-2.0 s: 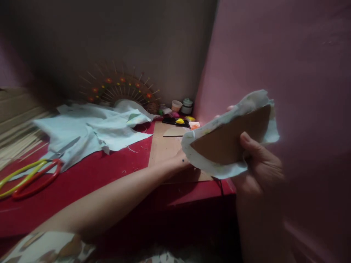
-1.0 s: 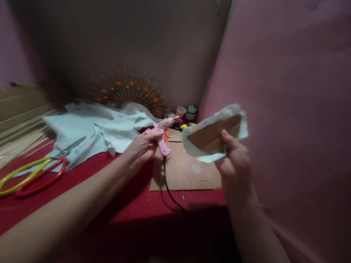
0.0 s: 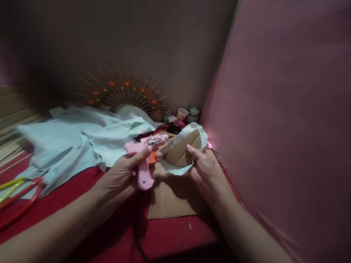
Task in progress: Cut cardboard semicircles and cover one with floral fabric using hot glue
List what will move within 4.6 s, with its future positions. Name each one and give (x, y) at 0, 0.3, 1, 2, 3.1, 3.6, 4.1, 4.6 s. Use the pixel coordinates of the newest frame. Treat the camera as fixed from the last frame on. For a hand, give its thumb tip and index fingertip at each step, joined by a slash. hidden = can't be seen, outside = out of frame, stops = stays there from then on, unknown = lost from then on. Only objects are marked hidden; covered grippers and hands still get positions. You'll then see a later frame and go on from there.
pink hot glue gun: (145, 153) (150, 157) (154, 162) (155, 162) stops
left hand: (155, 149)/(159, 148) (156, 156)/(164, 152) (168, 183)/(171, 167) (171, 175)/(170, 147) (170, 180)/(168, 152) (170, 178)/(169, 157) (172, 177)/(171, 147) (169, 177)/(169, 149)
right hand: (187, 145)/(189, 138) (187, 145)/(189, 137) (177, 152)/(178, 146) (173, 155)/(173, 153) (174, 155)/(175, 148) (175, 156)/(176, 151) (176, 154)/(177, 146) (178, 154)/(179, 145)

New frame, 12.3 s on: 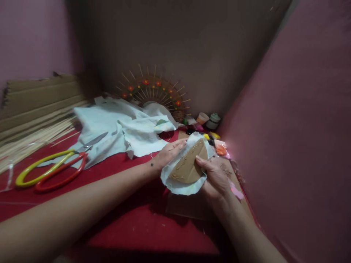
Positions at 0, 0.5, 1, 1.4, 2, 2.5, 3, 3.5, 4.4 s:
cardboard semicircle with floral fabric: (186, 164) (186, 170) (188, 174) (189, 174) (191, 167) (189, 169) (192, 166) (200, 161) (196, 166)
right hand: (194, 159)/(195, 150) (190, 162)/(192, 155) (190, 164)/(191, 158) (190, 164)/(189, 156) (194, 160)/(194, 148) (192, 161)/(191, 151) (194, 159)/(194, 148) (203, 154)/(206, 145) (200, 158)/(201, 144)

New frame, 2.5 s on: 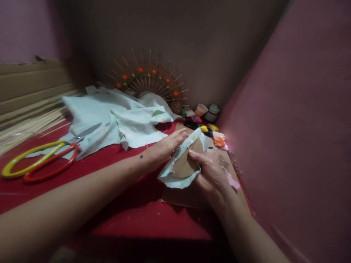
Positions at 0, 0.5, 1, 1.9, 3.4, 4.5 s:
cardboard semicircle with floral fabric: (184, 160) (188, 157) (196, 152) (192, 157) (177, 175) (176, 178)
left hand: (190, 137)/(193, 134) (184, 134)/(188, 146) (188, 146)/(183, 162) (179, 132)/(178, 138) (184, 142)/(183, 144) (178, 140)/(179, 142)
right hand: (187, 152)/(187, 142) (190, 150)/(190, 139) (199, 145)/(203, 136) (195, 149)/(197, 135) (176, 167)/(174, 156) (175, 168)/(174, 161)

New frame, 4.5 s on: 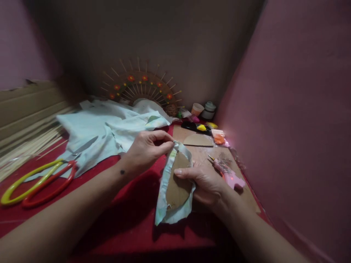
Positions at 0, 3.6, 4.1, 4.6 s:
cardboard semicircle with floral fabric: (176, 184) (210, 161) stops
pink hot glue gun: (229, 175) hidden (181, 141) (183, 144)
right hand: (173, 174)/(172, 167) (210, 155)/(205, 146) stops

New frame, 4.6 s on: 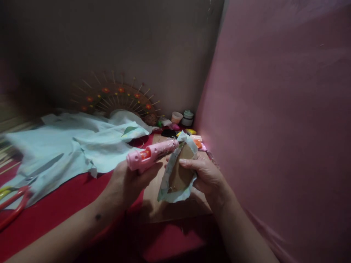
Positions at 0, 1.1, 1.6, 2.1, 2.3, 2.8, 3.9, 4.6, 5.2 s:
cardboard semicircle with floral fabric: (179, 169) (186, 164) (252, 185) (190, 183) (170, 186) (163, 194) (164, 198) (166, 196) (167, 194)
pink hot glue gun: (151, 155) (148, 158) (198, 180) (199, 179) stops
left hand: (164, 163)/(168, 152) (160, 165)/(161, 163) (198, 201)/(194, 173) (168, 162)/(165, 168) (155, 151)/(158, 154) (159, 158)/(157, 160) (159, 160)/(156, 164) (156, 166)/(160, 171) (150, 154)/(151, 161)
right hand: (179, 163)/(175, 155) (186, 157)/(184, 148) (253, 172)/(255, 137) (190, 177)/(182, 153) (168, 182)/(164, 167) (159, 191)/(157, 178) (158, 191)/(157, 180) (160, 188)/(158, 180) (163, 186)/(161, 178)

